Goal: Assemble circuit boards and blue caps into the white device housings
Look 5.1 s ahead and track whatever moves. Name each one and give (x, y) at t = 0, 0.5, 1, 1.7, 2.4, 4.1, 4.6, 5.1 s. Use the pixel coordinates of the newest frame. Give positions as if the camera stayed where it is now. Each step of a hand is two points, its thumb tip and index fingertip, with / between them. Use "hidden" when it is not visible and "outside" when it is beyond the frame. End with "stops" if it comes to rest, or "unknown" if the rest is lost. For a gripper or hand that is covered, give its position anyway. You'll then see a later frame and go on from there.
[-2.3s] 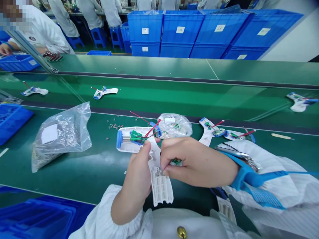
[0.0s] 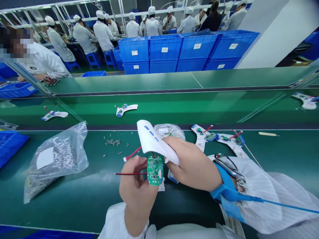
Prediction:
white device housing with circuit board: (156, 145) (154, 156) (163, 183) (161, 181) (161, 175) (149, 189) stops
white device housing with circuit board: (127, 109) (127, 109) (127, 109) (127, 109) (127, 109) (169, 108) (145, 142) (148, 149)
left hand: (157, 164)/(141, 157) (134, 160)/(131, 151) (160, 172)/(160, 160) (146, 156)/(151, 150) (158, 167)/(154, 148) (156, 177)/(161, 167) (141, 155)/(127, 142) (139, 166)/(131, 152)
right hand: (170, 158)/(160, 150) (160, 175)/(157, 163) (158, 163)/(167, 173) (164, 164)/(159, 173) (166, 158)/(171, 172) (170, 106)/(171, 104) (162, 152)/(158, 142) (156, 168)/(145, 158)

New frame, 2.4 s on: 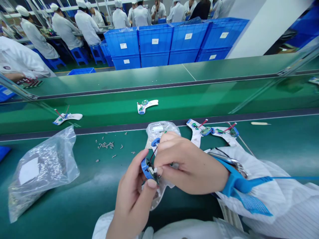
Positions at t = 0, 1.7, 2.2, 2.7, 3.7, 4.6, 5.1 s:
white device housing with circuit board: (159, 178) (136, 207) stops
white device housing with circuit board: (147, 106) (163, 105) (140, 144) (142, 152) (144, 186) (151, 182) (150, 185)
left hand: (153, 175)/(148, 152) (153, 181)/(158, 169) (135, 160)/(120, 146) (134, 173)/(125, 157) (133, 189)/(140, 172) (138, 183)/(133, 162) (144, 189)/(140, 164)
right hand: (161, 164)/(167, 178) (163, 102)/(164, 100) (157, 154)/(153, 143) (152, 173)/(139, 163) (142, 173)/(129, 171) (149, 167)/(154, 181) (152, 176)/(163, 190)

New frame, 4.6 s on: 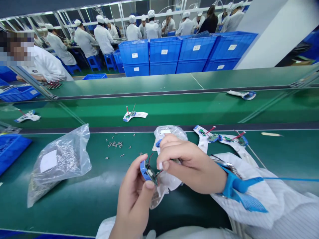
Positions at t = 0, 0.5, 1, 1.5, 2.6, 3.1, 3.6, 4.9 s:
white device housing with circuit board: (160, 178) (160, 179) (160, 176) (160, 176) (120, 194) (74, 216) (111, 220) (92, 190)
white device housing with circuit board: (135, 116) (135, 116) (135, 116) (135, 116) (164, 116) (126, 181) (111, 187) (111, 187)
left hand: (149, 176)/(144, 158) (154, 182)/(152, 159) (165, 190)/(153, 166) (160, 187)/(151, 166) (104, 199)/(99, 179) (52, 219)/(53, 197) (128, 238)/(117, 204) (101, 202)/(104, 211)
right hand: (161, 161)/(165, 174) (163, 169)/(173, 184) (169, 179)/(187, 193) (168, 176)/(187, 188) (166, 114)/(166, 113) (142, 174)/(138, 170) (95, 194)/(105, 198) (116, 145)/(115, 142)

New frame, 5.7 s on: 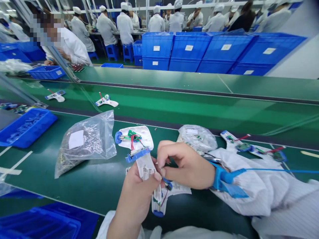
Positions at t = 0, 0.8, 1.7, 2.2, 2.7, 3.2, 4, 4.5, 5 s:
white device housing with circuit board: (140, 149) (173, 156) (172, 148) (176, 150) (178, 149) (179, 146) (187, 138) (212, 101) (212, 101)
white device housing with circuit board: (107, 102) (107, 102) (107, 102) (107, 102) (107, 102) (107, 102) (107, 102) (107, 102) (141, 131)
left hand: (163, 169)/(155, 166) (182, 179)/(178, 179) (184, 174)/(182, 156) (191, 177)/(180, 156) (192, 176)/(183, 162) (194, 177)/(187, 161) (185, 164)/(179, 148) (180, 173)/(184, 162) (151, 152)/(148, 146)
right hand: (161, 173)/(164, 176) (184, 173)/(181, 179) (184, 167)/(187, 175) (193, 167)/(191, 169) (201, 180)/(191, 178) (201, 178)/(186, 174) (181, 121)/(186, 128) (172, 107)/(173, 106) (157, 147)/(156, 140)

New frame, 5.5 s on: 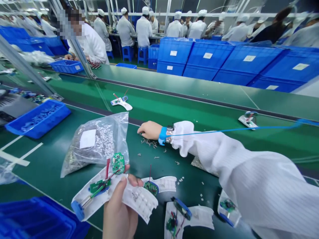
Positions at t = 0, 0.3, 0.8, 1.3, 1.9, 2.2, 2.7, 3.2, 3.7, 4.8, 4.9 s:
white device housing with circuit board: (114, 189) (113, 182) (139, 175) (194, 223) hidden hidden hidden hidden hidden hidden hidden
left hand: (125, 174)/(125, 165) (126, 172)/(127, 165) (152, 165)/(147, 158) (185, 184)/(168, 169) (200, 189)/(174, 165) (205, 189)/(205, 194) (212, 193)/(214, 203) (211, 193)/(212, 200) (203, 186)/(212, 200) unknown
right hand: (141, 137)/(139, 135) (136, 135)/(137, 133) (157, 169)/(156, 168) (188, 195)/(180, 194) (215, 195)/(211, 205) (228, 221)/(229, 237) (231, 222)/outside (228, 219)/(234, 237) (219, 212)/(221, 221) outside/(215, 228) outside/(218, 224)

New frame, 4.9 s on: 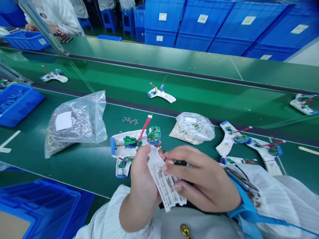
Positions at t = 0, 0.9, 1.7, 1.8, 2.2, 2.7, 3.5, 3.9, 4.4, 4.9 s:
white device housing with circuit board: (147, 154) (135, 143) (151, 155) (158, 159) (201, 181) (212, 143) (202, 147) (198, 158) (196, 158) (186, 151)
white device housing with circuit board: (161, 94) (161, 94) (189, 148) (203, 152) hidden hidden hidden hidden (196, 147) hidden
left hand: (148, 144)/(162, 152) (142, 137)/(149, 144) (164, 153)/(165, 173) (171, 157)/(172, 179) (218, 190)/(203, 174) (214, 169)/(202, 165) (193, 153)/(194, 133) (187, 143)/(182, 136) (182, 140)/(176, 134) (179, 136)/(176, 133)
right hand: (177, 182)/(165, 173) (175, 106)/(175, 101) (202, 151)/(191, 141) (194, 145)/(187, 134) (196, 142)/(173, 138) (247, 108)/(229, 108) (211, 123)/(197, 120) (196, 148)/(192, 153) (209, 127)/(202, 119) (192, 157)/(182, 161)

